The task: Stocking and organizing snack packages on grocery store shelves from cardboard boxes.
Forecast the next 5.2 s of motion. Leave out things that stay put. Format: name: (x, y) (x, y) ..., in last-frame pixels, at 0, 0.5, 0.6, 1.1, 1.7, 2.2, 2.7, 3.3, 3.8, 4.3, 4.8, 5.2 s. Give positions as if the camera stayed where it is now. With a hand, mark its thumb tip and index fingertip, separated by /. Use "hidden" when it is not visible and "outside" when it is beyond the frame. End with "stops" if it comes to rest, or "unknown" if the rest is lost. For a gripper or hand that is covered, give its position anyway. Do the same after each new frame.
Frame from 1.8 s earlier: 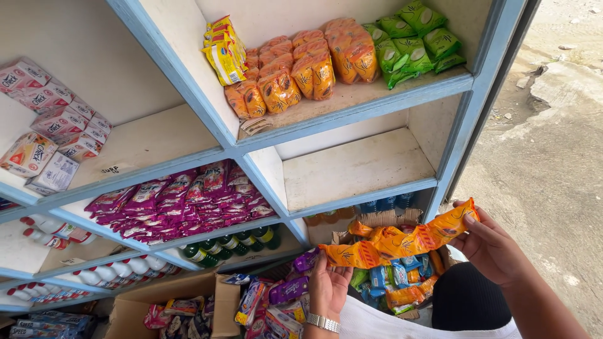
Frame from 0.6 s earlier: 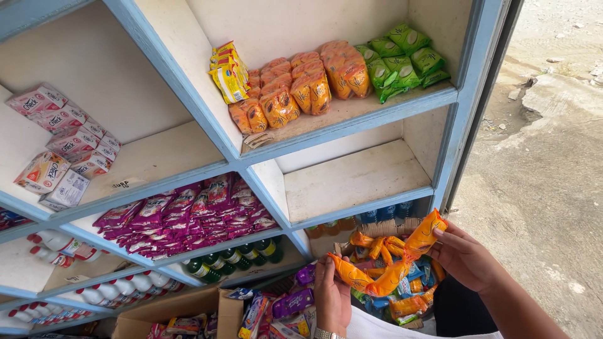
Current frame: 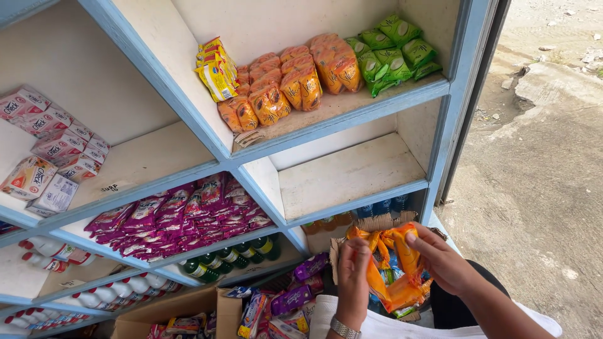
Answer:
strip of orange sachets: (396, 287) (391, 265) (390, 265) (374, 261) (364, 274) (368, 265) (410, 268) (412, 273) (384, 257) (385, 266) (380, 275) (379, 270)
left hand: (360, 247)/(365, 242) (380, 252)/(379, 247) (379, 252)/(379, 251) (343, 248)/(350, 246) (317, 255)/(327, 247) (309, 263)/(319, 255) (369, 285)/(363, 275) (413, 291)/(413, 268) (396, 275)/(378, 254) (370, 262)/(368, 255) (377, 267)/(371, 258) (377, 265)/(363, 252)
right hand: (412, 235)/(397, 230) (392, 253)/(387, 239) (391, 255)/(386, 241) (389, 273)/(379, 252) (389, 296)/(385, 275) (397, 276)/(399, 260) (406, 266)/(409, 249) (425, 243)/(411, 218) (394, 259)/(386, 243) (393, 263)/(385, 252) (386, 271)/(378, 261) (384, 275)/(372, 261)

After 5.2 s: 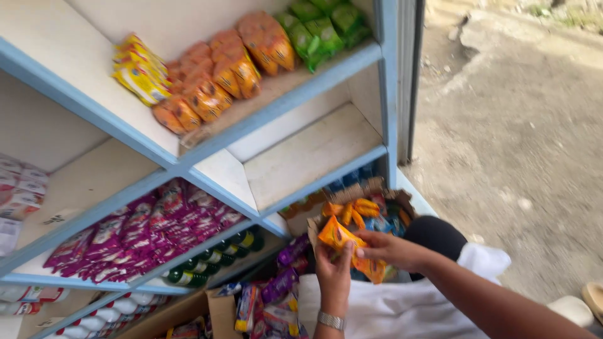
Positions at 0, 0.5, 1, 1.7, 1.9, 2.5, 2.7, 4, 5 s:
strip of orange sachets: (352, 250) (346, 232) (342, 148) (330, 49) (331, 32) (303, 40) (305, 39) (277, 27) (280, 28)
left hand: (348, 246)/(335, 235) (335, 219)/(325, 214) (312, 143)/(313, 129) (314, 77)/(300, 46) (319, 83)/(303, 55) (320, 79)/(304, 62) (320, 79)/(304, 61) (316, 79)/(304, 63) (318, 83)/(297, 56)
right hand: (358, 253)/(347, 241) (354, 239)/(346, 221) (344, 150)/(336, 126) (330, 35)/(325, 2) (329, 18)/outside (293, 33)/outside (299, 33)/(300, 2) (289, 39)/(280, 18) (301, 46)/(292, 36)

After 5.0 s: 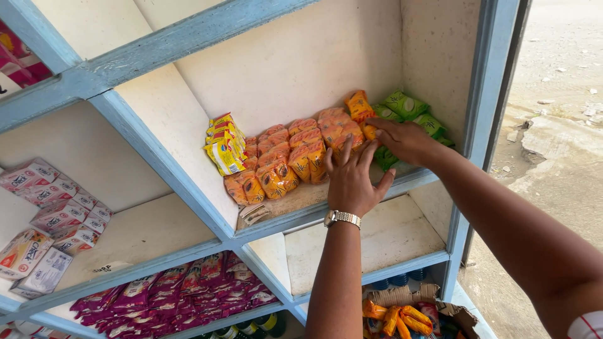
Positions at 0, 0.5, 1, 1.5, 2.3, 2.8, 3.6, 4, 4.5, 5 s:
strip of orange sachets: (362, 113) (363, 113) (375, 116) stops
strip of orange sachets: (396, 318) (396, 318) (396, 318) (396, 318) (396, 318) (396, 318) (388, 336) (398, 334) outside outside
left hand: (392, 171)/(375, 142) (395, 174)/(375, 142) (385, 177)/(373, 136) (381, 187)/(370, 161) (373, 320)/(370, 312) (372, 319)/(369, 311) outside/(392, 331) outside/(393, 332) outside/(401, 319) outside/(361, 308)
right hand: (378, 132)/(369, 120) (377, 130)/(374, 106) (382, 153)/(382, 126) (390, 183)/(387, 159) outside outside (385, 331)/(373, 311) (414, 306)/(401, 292) (415, 338)/(402, 322) outside/(392, 315)

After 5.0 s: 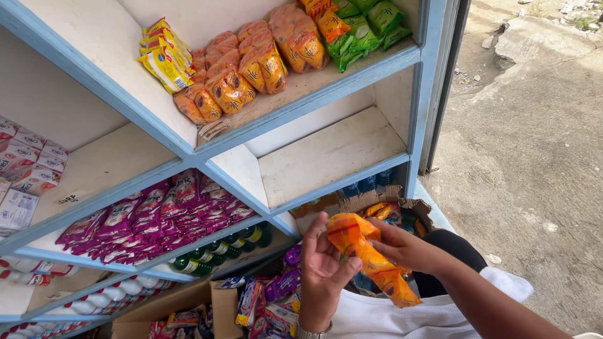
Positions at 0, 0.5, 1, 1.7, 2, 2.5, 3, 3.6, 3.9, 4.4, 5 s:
strip of orange sachets: (369, 256) (364, 259) (358, 250) (378, 228) (387, 228) (368, 243) (315, 235) (336, 239) (353, 224) (331, 212) (208, 82)
left hand: (358, 258)/(323, 213) (336, 240)/(288, 216) (344, 241)/(319, 219) (370, 239)/(360, 220) (390, 248)/(384, 227) (349, 236)/(355, 227) (299, 233)/(311, 223) (317, 235)/(324, 227) (339, 234)/(341, 229) (314, 208)/(327, 198) (192, 60)/(203, 63)
right hand: (371, 243)/(361, 222) (366, 260)/(357, 239) (364, 266)/(360, 231) (378, 240)/(375, 208) (383, 231)/(383, 208) (379, 227)/(377, 192) (396, 211)/(393, 176) (379, 230)/(372, 197) (362, 253)/(348, 218) (347, 203)/(333, 173) (277, 99)/(264, 69)

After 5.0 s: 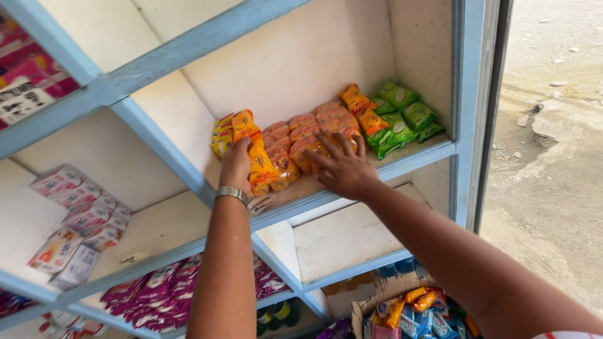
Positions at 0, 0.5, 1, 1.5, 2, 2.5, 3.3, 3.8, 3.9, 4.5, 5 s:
strip of orange sachets: (253, 151) (261, 130) (259, 135) (259, 133) (258, 142) (251, 135) (250, 158) stops
left hand: (245, 136)/(252, 137) (260, 134)/(246, 120) (273, 158)/(266, 142) (268, 159)/(265, 140) (303, 127)/(282, 118) (287, 130)/(267, 120) (299, 193)/(290, 182) (354, 309)/(343, 295) (349, 311)/(339, 297) (372, 309)/(370, 299) (374, 302)/(372, 292)
right hand: (315, 173)/(306, 147) (314, 176)/(304, 150) (314, 175)/(305, 151) (314, 175)/(306, 151) (319, 174)/(310, 149) (319, 172)/(309, 149) (318, 175)/(307, 152) (325, 178)/(316, 163) (332, 188)/(324, 171) outside/(407, 337) outside/(412, 338)

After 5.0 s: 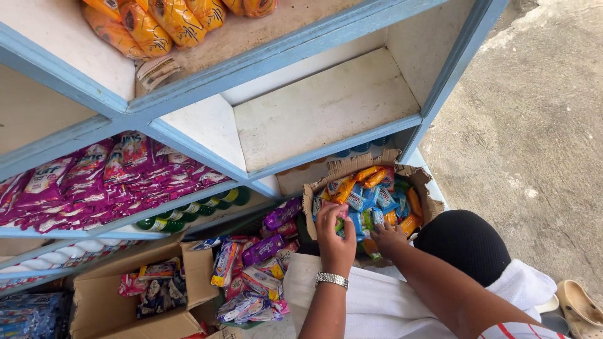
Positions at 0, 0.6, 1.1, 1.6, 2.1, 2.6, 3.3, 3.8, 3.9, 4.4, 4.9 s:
strip of orange sachets: (405, 227) (391, 223) (362, 206) (388, 245) (416, 263) (431, 310) (359, 259) (368, 275) (365, 297) (350, 253) (436, 321)
left hand: (347, 218)/(345, 207) (345, 221)/(343, 211) (359, 229)/(346, 201) (373, 250)/(365, 229) (380, 252)/(388, 236) (370, 254)/(401, 244) (350, 234)/(359, 222) (330, 233)/(363, 228) (323, 232)/(354, 222) (309, 231)/(328, 209) (407, 293)/(394, 226)
right hand: (380, 247)/(372, 232) (373, 229)/(373, 218) (370, 195)/(366, 186) (412, 186)/(391, 165) (429, 191)/(406, 168) (413, 227)/(392, 199) (375, 252)/(364, 238) (384, 236)/(379, 227) (378, 248)/(366, 226) (373, 237)/(376, 231) (408, 281)/(398, 254)

